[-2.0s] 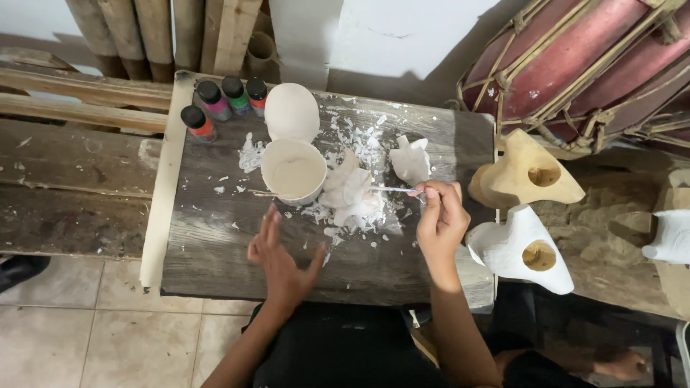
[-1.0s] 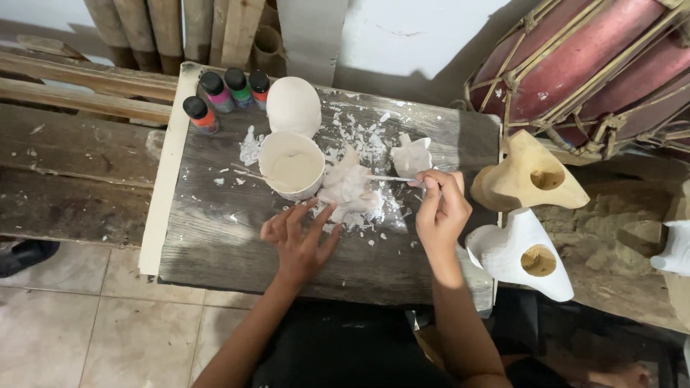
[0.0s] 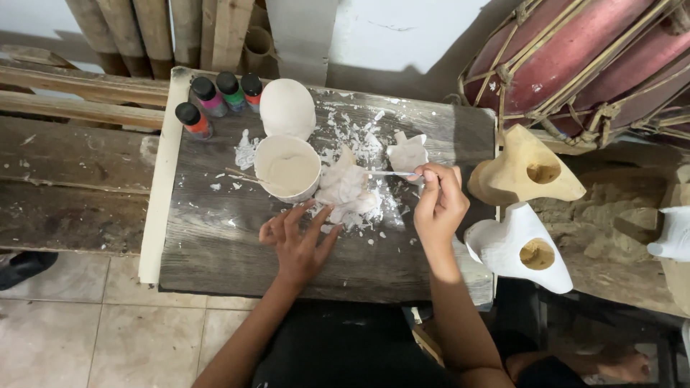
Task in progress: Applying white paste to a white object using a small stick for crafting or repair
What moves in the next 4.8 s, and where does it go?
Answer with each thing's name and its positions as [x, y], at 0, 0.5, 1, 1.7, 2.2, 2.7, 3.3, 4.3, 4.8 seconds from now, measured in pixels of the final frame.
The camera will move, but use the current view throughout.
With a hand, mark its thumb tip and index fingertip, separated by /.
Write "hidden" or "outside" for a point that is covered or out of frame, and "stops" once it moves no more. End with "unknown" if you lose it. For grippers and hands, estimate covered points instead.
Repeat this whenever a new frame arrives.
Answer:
thin white brush stick: [401, 174] [399, 195] [399, 201] [403, 193] [401, 185] [400, 189] [396, 184] [392, 210] [397, 202]
right hand: [432, 169]/[417, 175] [426, 189]/[411, 197] [431, 198]/[416, 202] [442, 197]/[424, 198] [437, 188]/[421, 190] [437, 190]/[422, 193] [435, 187]/[418, 190] [427, 213]/[412, 215] [432, 203]/[417, 204]

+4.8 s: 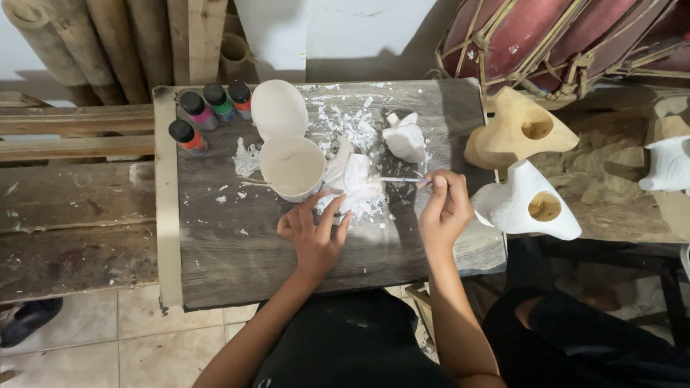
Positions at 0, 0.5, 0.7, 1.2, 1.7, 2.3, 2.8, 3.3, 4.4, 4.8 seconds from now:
thin white brush stick: [408, 180] [410, 182] [410, 180] [413, 183] [424, 185] [414, 177] [339, 159] hidden [405, 195] [407, 198]
left hand: [350, 211]/[343, 198] [351, 213]/[342, 197] [352, 215]/[343, 198] [351, 214]/[342, 199] [350, 212]/[342, 198] [349, 213]/[339, 204] [323, 210]/[255, 207] [315, 194]/[254, 167] [315, 194]/[246, 163] [333, 220]/[260, 193]
right hand: [442, 175]/[427, 179] [445, 176]/[430, 182] [445, 173]/[428, 181] [441, 173]/[426, 182] [453, 174]/[436, 184] [448, 170]/[440, 173] [365, 151]/[356, 151] [306, 165]/[300, 168] [455, 195]/[440, 197] [441, 196]/[424, 201]

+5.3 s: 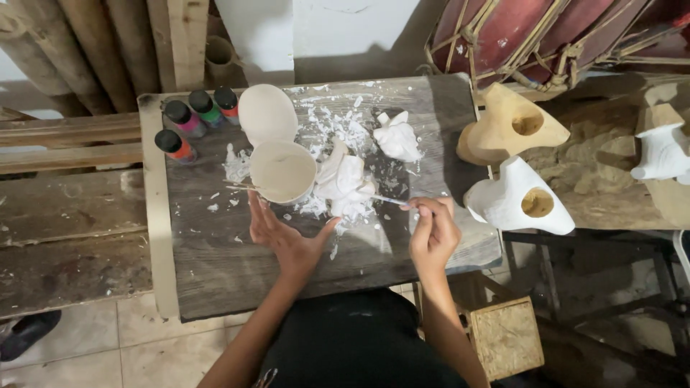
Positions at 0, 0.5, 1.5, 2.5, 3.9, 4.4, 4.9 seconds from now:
thin white brush stick: [397, 202] [408, 207] [415, 201] [411, 203] [401, 188] [392, 183] [388, 194]
right hand: [426, 203]/[410, 205] [440, 208]/[424, 211] [448, 201]/[432, 204] [443, 203]/[426, 208] [433, 181]/[417, 189] [419, 177]/[404, 184] [406, 188]/[393, 193]

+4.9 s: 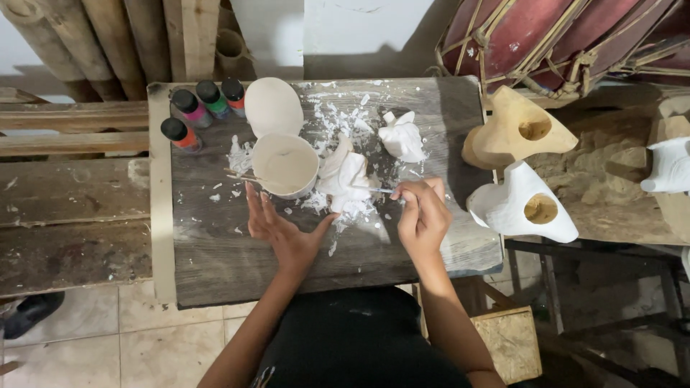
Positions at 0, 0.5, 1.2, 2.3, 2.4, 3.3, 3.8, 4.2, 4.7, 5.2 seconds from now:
thin white brush stick: [389, 192] [385, 197] [396, 191] [414, 189] [414, 189] [419, 198] [413, 199] [416, 202] [416, 206] [423, 200]
right hand: [408, 187]/[394, 192] [405, 194]/[394, 201] [433, 188]/[414, 193] [453, 185]/[435, 191] [451, 184]/[433, 191] [453, 195]/[437, 201] [445, 198]/[429, 202] [451, 202]/[436, 206] [450, 204]/[434, 210] [460, 198]/[443, 203]

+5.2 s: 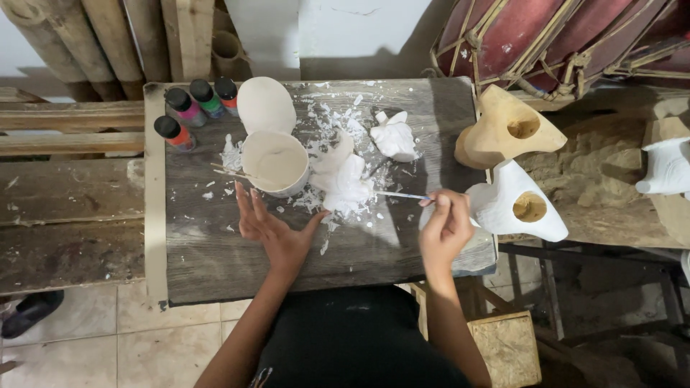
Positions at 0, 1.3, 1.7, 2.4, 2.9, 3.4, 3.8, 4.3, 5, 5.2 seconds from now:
thin white brush stick: [410, 196] [402, 175] [401, 171] [304, 149] [289, 147] [274, 144] [351, 167] [367, 179] [370, 175] [375, 186]
left hand: [325, 209]/[250, 189] [331, 209]/[316, 204] [330, 213]/[317, 201] [315, 210]/[309, 204] [317, 213]/[307, 197] stops
right hand: [446, 195]/[430, 199] [439, 182]/[435, 177] [434, 182]/[432, 177] [316, 146]/[309, 143] [266, 155]/[263, 159] [289, 143]/[277, 141] [399, 159]/[386, 162] [402, 176]/[386, 180] [400, 171]/[386, 176] [411, 178]/[397, 185]

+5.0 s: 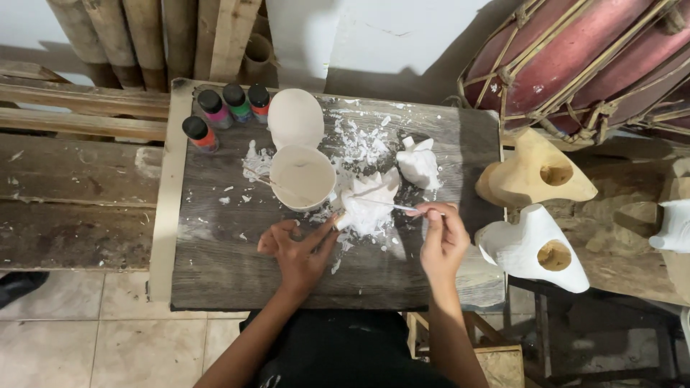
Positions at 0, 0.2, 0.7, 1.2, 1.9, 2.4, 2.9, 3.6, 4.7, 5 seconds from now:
thin white brush stick: [401, 207] [405, 218] [405, 222] [407, 208] [405, 203] [403, 200] [426, 216] [421, 218] [401, 239] [400, 241]
right hand: [433, 207]/[417, 210] [443, 215]/[427, 219] [441, 220]/[426, 225] [443, 206]/[426, 211] [440, 200]/[423, 205] [439, 198]/[421, 202] [466, 218]/[447, 222] [452, 220]/[434, 223] [423, 243]/[408, 244] [422, 247]/[406, 245]

